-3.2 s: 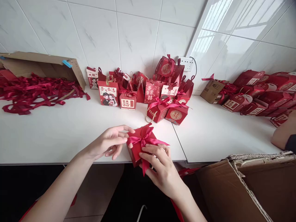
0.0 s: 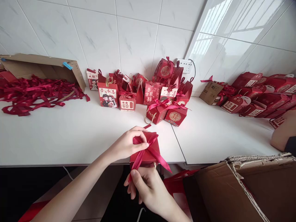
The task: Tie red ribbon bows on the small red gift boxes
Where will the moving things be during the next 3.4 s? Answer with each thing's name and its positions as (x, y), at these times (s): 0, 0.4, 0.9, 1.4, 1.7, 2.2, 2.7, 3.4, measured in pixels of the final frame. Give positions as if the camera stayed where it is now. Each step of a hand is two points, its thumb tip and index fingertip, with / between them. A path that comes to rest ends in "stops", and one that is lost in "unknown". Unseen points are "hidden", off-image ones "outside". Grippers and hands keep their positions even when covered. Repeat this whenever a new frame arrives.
red gift box with ribbon bow and gold rope handles: (145, 149) (145, 150) (145, 150) (146, 148) (147, 147) (147, 147) (147, 150) (155, 147)
left hand: (148, 144)/(145, 145) (150, 145)/(145, 145) (137, 132)/(126, 143) (136, 137)/(130, 148) (134, 136)/(130, 147) (137, 135)/(130, 146) (135, 136)/(129, 148) (156, 164)/(161, 163)
right hand: (132, 168)/(124, 186) (151, 161)/(152, 184) (152, 132)/(162, 143) (160, 137)/(162, 147) (163, 137)/(164, 147) (140, 155)/(135, 147) (122, 188)/(122, 178) (155, 169)/(176, 136)

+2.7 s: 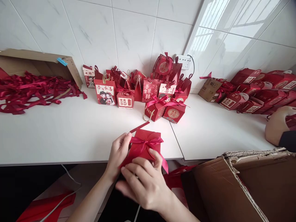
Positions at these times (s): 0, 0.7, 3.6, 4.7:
red gift box with ribbon bow and gold rope handles: (145, 147) (153, 144) hidden hidden
red gift box with gold emblem, ribbon and dark red cord handles: hidden (135, 112) (131, 105) (106, 90)
left hand: (132, 133)/(126, 145) (153, 160)/(159, 160) (138, 111)/(124, 98) (97, 98)/(90, 93)
right hand: (119, 185)/(120, 175) (153, 166)/(173, 133) (167, 123)/(166, 110) unknown

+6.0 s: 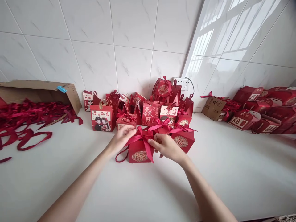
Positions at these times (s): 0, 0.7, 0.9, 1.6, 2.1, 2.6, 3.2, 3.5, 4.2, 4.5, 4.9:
red gift box with gold emblem, ribbon and dark red cord handles: (140, 149) (144, 154) (141, 151) (139, 141) (139, 139) (141, 140) (140, 138) (140, 137) (139, 139) (142, 140) (139, 138)
left hand: (135, 130)/(135, 130) (140, 149)/(135, 157) (140, 145)/(132, 148) (135, 141)/(131, 123) (131, 137)/(128, 140) (132, 136)/(129, 142) (130, 138)/(126, 144) (131, 139)/(126, 145) (130, 136)/(128, 126) (132, 138)/(131, 127) (128, 135)/(129, 126)
right hand: (147, 139)/(156, 147) (152, 134)/(160, 144) (151, 134)/(158, 143) (147, 137)/(153, 145) (148, 136)/(154, 143) (150, 133)/(156, 141) (150, 132)/(154, 141) (151, 132)/(150, 139) (150, 133)/(152, 136) (150, 133)/(153, 137) (154, 130)/(153, 135)

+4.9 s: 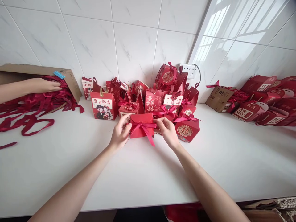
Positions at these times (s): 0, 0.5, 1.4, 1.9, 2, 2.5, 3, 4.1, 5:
red gift box with gold emblem, ribbon and dark red cord handles: (142, 126) (142, 127) (143, 131) (143, 130) (143, 130) (143, 131) (142, 132) (146, 133) (153, 143)
left hand: (130, 123)/(132, 114) (130, 124)/(132, 116) (140, 130)/(140, 131) (141, 131)/(139, 132) (141, 131)/(140, 132) (140, 130)/(139, 132) (141, 129)/(140, 131) (135, 125)/(133, 122) (140, 76)/(150, 81)
right hand: (157, 118)/(156, 123) (141, 140)/(134, 138) (138, 146)/(133, 147) (136, 149)/(131, 150) (136, 149)/(132, 150) (135, 152)/(131, 155) (146, 147)/(146, 145) (202, 107)/(201, 119) (197, 58)/(159, 68)

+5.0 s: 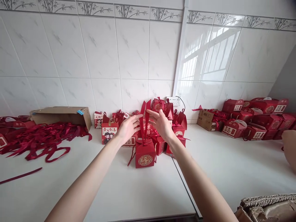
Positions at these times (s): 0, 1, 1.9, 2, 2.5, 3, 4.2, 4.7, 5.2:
red gift box with gold emblem, ribbon and dark red cord handles: (145, 155) (144, 172) (140, 179) (140, 179) (142, 186) (143, 200) (142, 204) stops
left hand: (136, 115)/(142, 116) (133, 174)/(128, 176) (127, 170)/(121, 181) (126, 170)/(118, 179) (124, 180)/(115, 191) (128, 186)/(118, 199) (138, 177)/(142, 183) (136, 179)/(135, 180) (141, 182)/(141, 187)
right hand: (160, 108)/(146, 110) (156, 171)/(163, 179) (153, 161)/(159, 171) (153, 164)/(159, 171) (159, 177)/(164, 183) (146, 184)/(147, 188) (141, 182)/(140, 181) (139, 180)/(149, 180) (142, 179)/(146, 182)

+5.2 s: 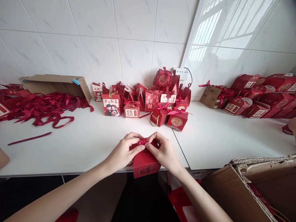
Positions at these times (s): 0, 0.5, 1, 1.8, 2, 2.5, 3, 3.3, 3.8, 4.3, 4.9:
left hand: (145, 145)/(144, 148) (143, 141)/(145, 151) (139, 140)/(137, 152) (135, 151)/(134, 160) (136, 150)/(134, 159) (135, 148)/(134, 158) (134, 150)/(134, 153) (135, 150)/(137, 157) (134, 152)/(129, 162) (140, 148)/(138, 148) (144, 152)/(146, 155)
right hand: (146, 142)/(149, 145) (149, 147)/(149, 148) (152, 145)/(150, 148) (156, 153)/(159, 156) (151, 154)/(159, 162) (156, 152)/(159, 158) (158, 151)/(163, 157) (160, 145)/(163, 145) (145, 144)/(146, 149) (150, 139)/(144, 136) (165, 138)/(166, 150)

